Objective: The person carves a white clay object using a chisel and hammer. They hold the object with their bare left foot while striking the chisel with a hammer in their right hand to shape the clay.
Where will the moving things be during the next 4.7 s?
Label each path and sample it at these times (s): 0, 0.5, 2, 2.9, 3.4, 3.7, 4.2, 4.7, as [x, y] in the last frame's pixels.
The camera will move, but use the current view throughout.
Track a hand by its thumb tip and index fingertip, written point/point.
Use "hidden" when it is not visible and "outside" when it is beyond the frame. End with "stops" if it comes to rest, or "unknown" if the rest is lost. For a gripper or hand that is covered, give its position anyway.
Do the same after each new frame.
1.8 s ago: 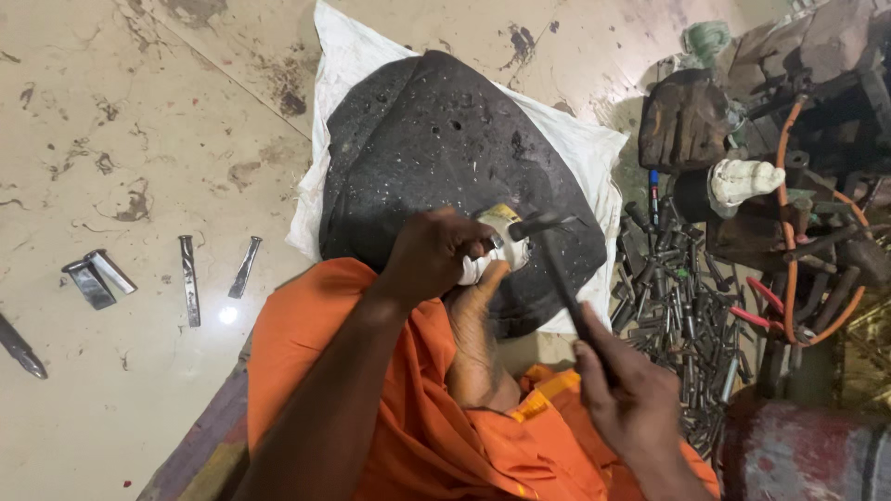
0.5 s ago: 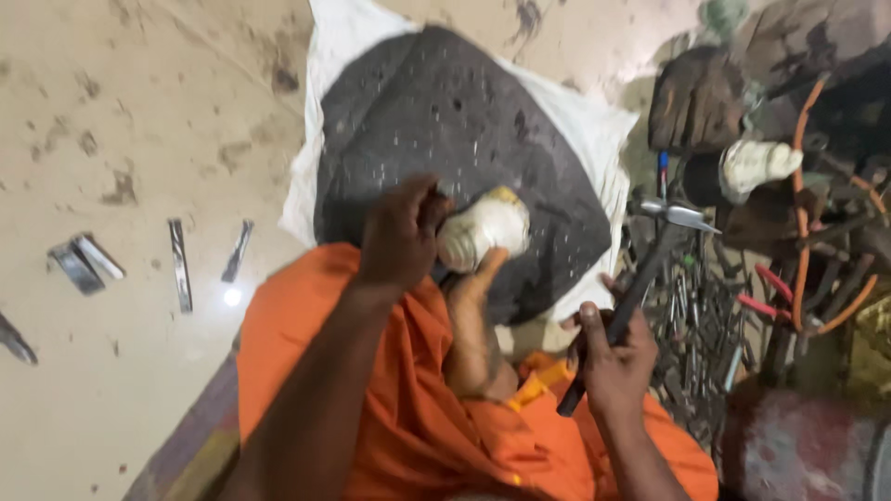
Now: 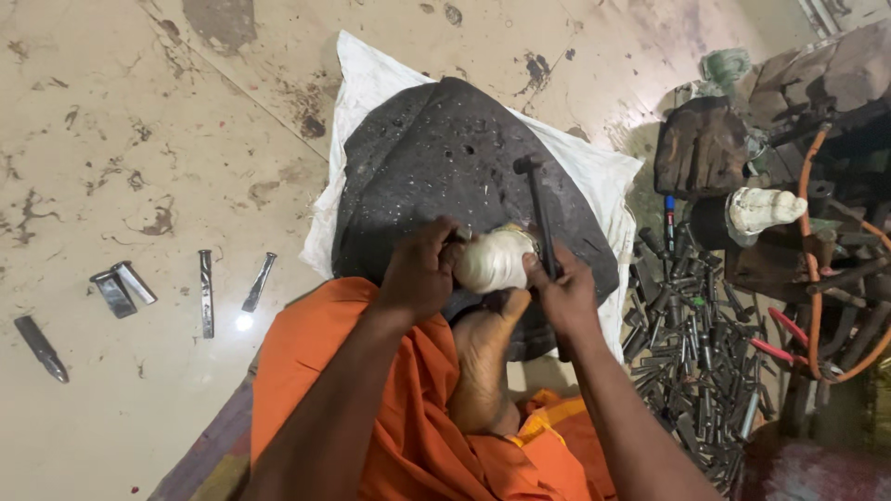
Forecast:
black-handled hammer: [544, 234] [528, 230] [627, 243] [694, 292] [569, 325] [565, 329] [697, 360] [588, 366]
small steel chisel: [458, 237] [471, 260] [493, 247] [499, 256] [500, 262] [500, 265] [504, 274] [506, 284]
white tiered clay piece: [496, 260] [504, 281] stops
left hand: [455, 245]/[463, 232] [463, 266]/[469, 258] [488, 258]/[496, 252] [486, 259]/[499, 254] [491, 261]/[506, 257] [488, 270]/[507, 258] [494, 278]/[506, 267] [498, 281]/[511, 272]
right hand: [524, 259]/[528, 246] [530, 261]/[543, 243] [623, 347]/[625, 290] [657, 403]/[681, 348] [604, 427]/[615, 381] [595, 433]/[605, 382] [628, 442]/[645, 410] [598, 447]/[617, 413]

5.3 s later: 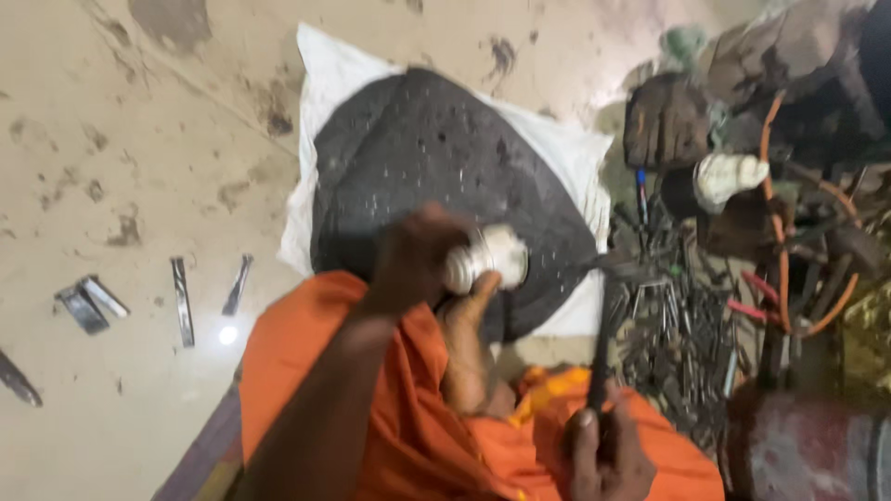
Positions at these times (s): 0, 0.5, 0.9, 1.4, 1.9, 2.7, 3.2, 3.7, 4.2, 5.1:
black-handled hammer: [604, 341] [596, 273] [590, 224] [520, 227] [567, 240] [584, 313] [634, 296] [538, 227] [507, 201] [553, 255]
small steel chisel: [471, 241] [459, 223] [467, 228] [454, 235] [467, 241] [485, 256] [464, 224] [453, 226] [450, 224] [462, 223]
left hand: [462, 240]/[474, 238] [449, 234]/[466, 230] [458, 234]/[471, 233] [449, 240]/[462, 239] [461, 248]/[469, 244] [479, 260]/[484, 247] [456, 237]/[460, 226] [448, 237]/[454, 229] [452, 233]/[455, 222] [457, 235]/[467, 229]
right hand: [585, 408]/[608, 375] [604, 335]/[613, 285] [601, 300]/[592, 280] [560, 302]/[521, 230] [590, 325]/[592, 269] [580, 373]/[589, 338] [604, 350]/[627, 318] [515, 254]/[520, 230] [519, 234]/[516, 214] [583, 311]/[582, 263]

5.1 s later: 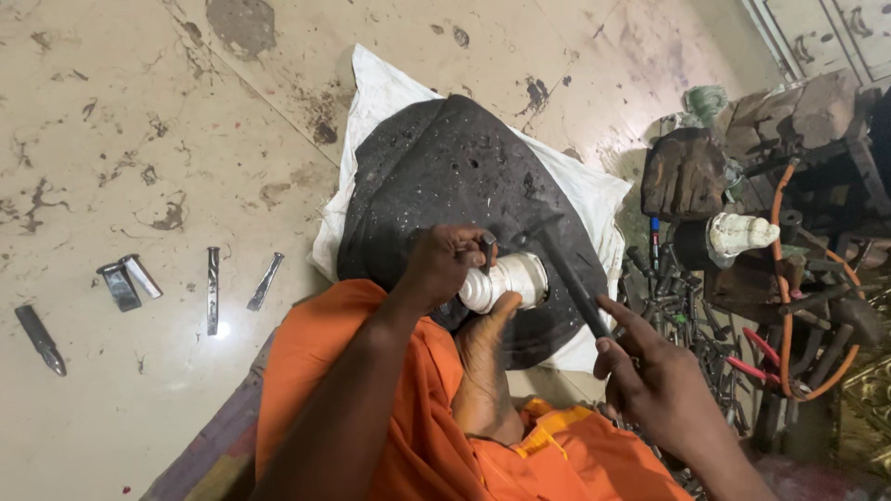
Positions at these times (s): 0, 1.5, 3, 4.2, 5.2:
black-handled hammer: [575, 289] [556, 326] [558, 367] [660, 247] [603, 302]
small steel chisel: [487, 248] [489, 267] [499, 297] [478, 257] [432, 252]
left hand: [482, 259]/[492, 255] [483, 265]/[497, 256] [486, 292]/[504, 289] [472, 263]/[485, 261] [436, 249]/[429, 223]
right hand: [600, 347]/[602, 300] [577, 416]/[588, 364] [567, 435]/[582, 404] [670, 356]/[685, 305] [648, 377]/[648, 323]

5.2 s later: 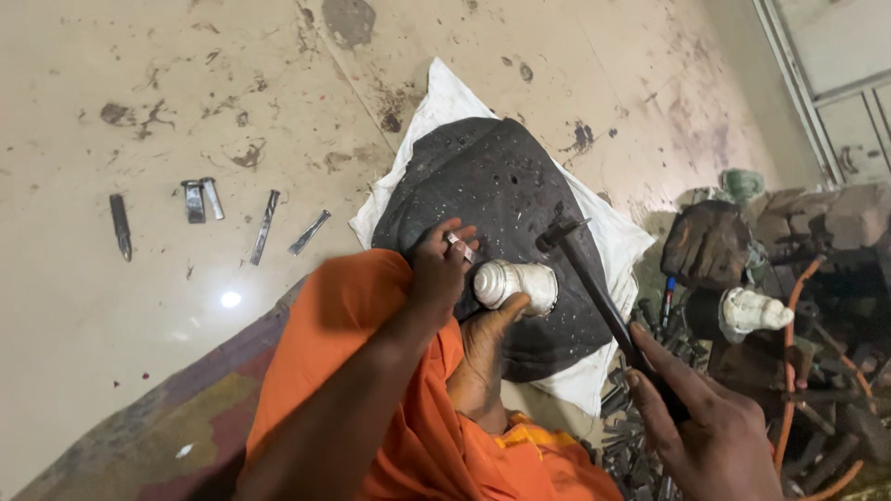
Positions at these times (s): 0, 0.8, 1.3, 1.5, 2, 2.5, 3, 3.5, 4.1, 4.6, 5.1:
black-handled hammer: [606, 309] [599, 277] [638, 243] [565, 281] [595, 292] [630, 295] [556, 224] [549, 241] [604, 276] [580, 277] [614, 247]
small steel chisel: [458, 246] [494, 251] [493, 259] [493, 266] [495, 271] [468, 260] [469, 259] [476, 265] [509, 254] stops
left hand: [462, 244]/[462, 220] [499, 254]/[507, 231] [492, 263]/[496, 224] [493, 267]/[496, 227] [505, 284]/[497, 237] [478, 260]/[472, 222] [479, 264]/[480, 246] [483, 270]/[483, 245] [521, 261]/[519, 241] [520, 262]/[521, 226] [519, 267]/[521, 226]
right hand: [634, 383]/[643, 335] [645, 348]/[642, 300] [656, 339]/[654, 284] [621, 360]/[596, 296] [631, 371]/[629, 319] [593, 327]/[592, 315] [542, 258]/[554, 256] [543, 273]/[549, 268] [623, 336]/[630, 292] [620, 334]/[620, 299] [656, 328]/[659, 283]

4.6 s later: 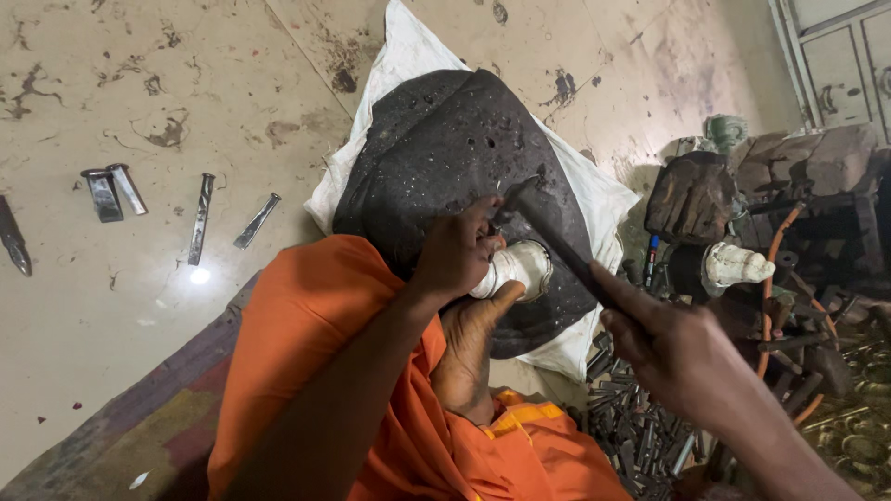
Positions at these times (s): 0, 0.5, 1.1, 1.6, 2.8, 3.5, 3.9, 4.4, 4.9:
black-handled hammer: [569, 257] [607, 225] [567, 285] [675, 276] [623, 347] [660, 241] [563, 274] [585, 280] [650, 327]
small steel chisel: [491, 231] [497, 234] [496, 243] [497, 247] [467, 228] [485, 241] [492, 250] [495, 258] [495, 264]
left hand: [501, 239]/[501, 199] [501, 245]/[502, 200] [498, 250]/[505, 204] [491, 252]/[505, 217] [481, 233]/[482, 207] [485, 245]/[489, 201] [483, 251]/[494, 210] [502, 262]/[503, 226] [512, 286]/[507, 240]
right hand: [615, 322]/[613, 280] [654, 315]/[658, 265] [623, 366]/[624, 313] [663, 365]/[687, 323] [611, 406]/[627, 367] [651, 301]/[639, 270] [621, 341]/[613, 296] [614, 373]/[617, 311] [593, 377]/[600, 324]

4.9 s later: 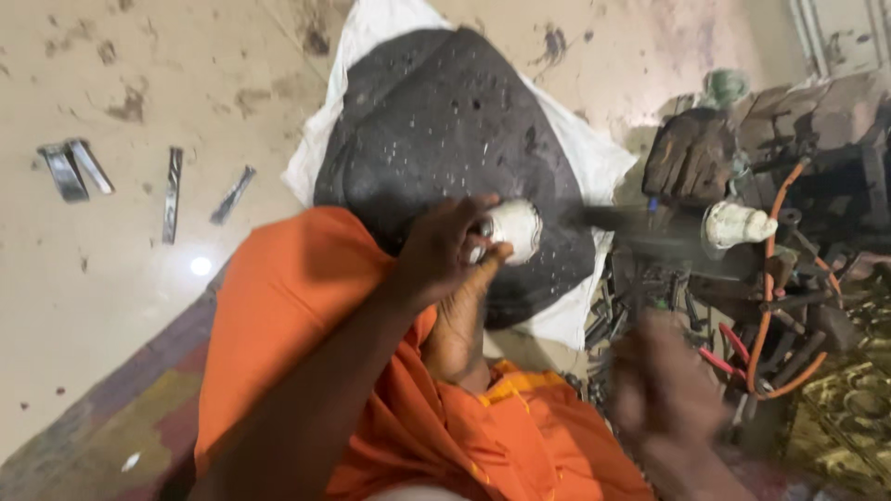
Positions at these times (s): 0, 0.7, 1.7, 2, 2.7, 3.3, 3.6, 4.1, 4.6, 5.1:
black-handled hammer: [643, 285] [621, 270] [542, 199] [601, 188] [613, 49] [554, 110] [731, 47] [541, 230] [664, 211] [577, 258]
small steel chisel: [483, 230] [435, 195] [443, 183] [467, 196] [471, 199] [467, 200] [470, 198] [471, 203] [477, 212] [483, 217]
left hand: [501, 253]/[494, 204] [449, 195]/[437, 149] [454, 178]/[455, 159] [475, 191]/[474, 172] [479, 204]/[472, 150] [473, 204]/[469, 148] [476, 209]/[471, 158] [471, 209]/[472, 164] [478, 219]/[482, 176] [481, 222]/[491, 179]
right hand: [586, 340]/[591, 285] [576, 288]/[580, 273] [527, 230]/[533, 212] [596, 236]/[595, 220] [660, 172]/[654, 141] [608, 185]/[601, 133] [690, 218]/[707, 153] [604, 316]/[595, 253] [649, 322]/[670, 260] [615, 343]/[625, 292]

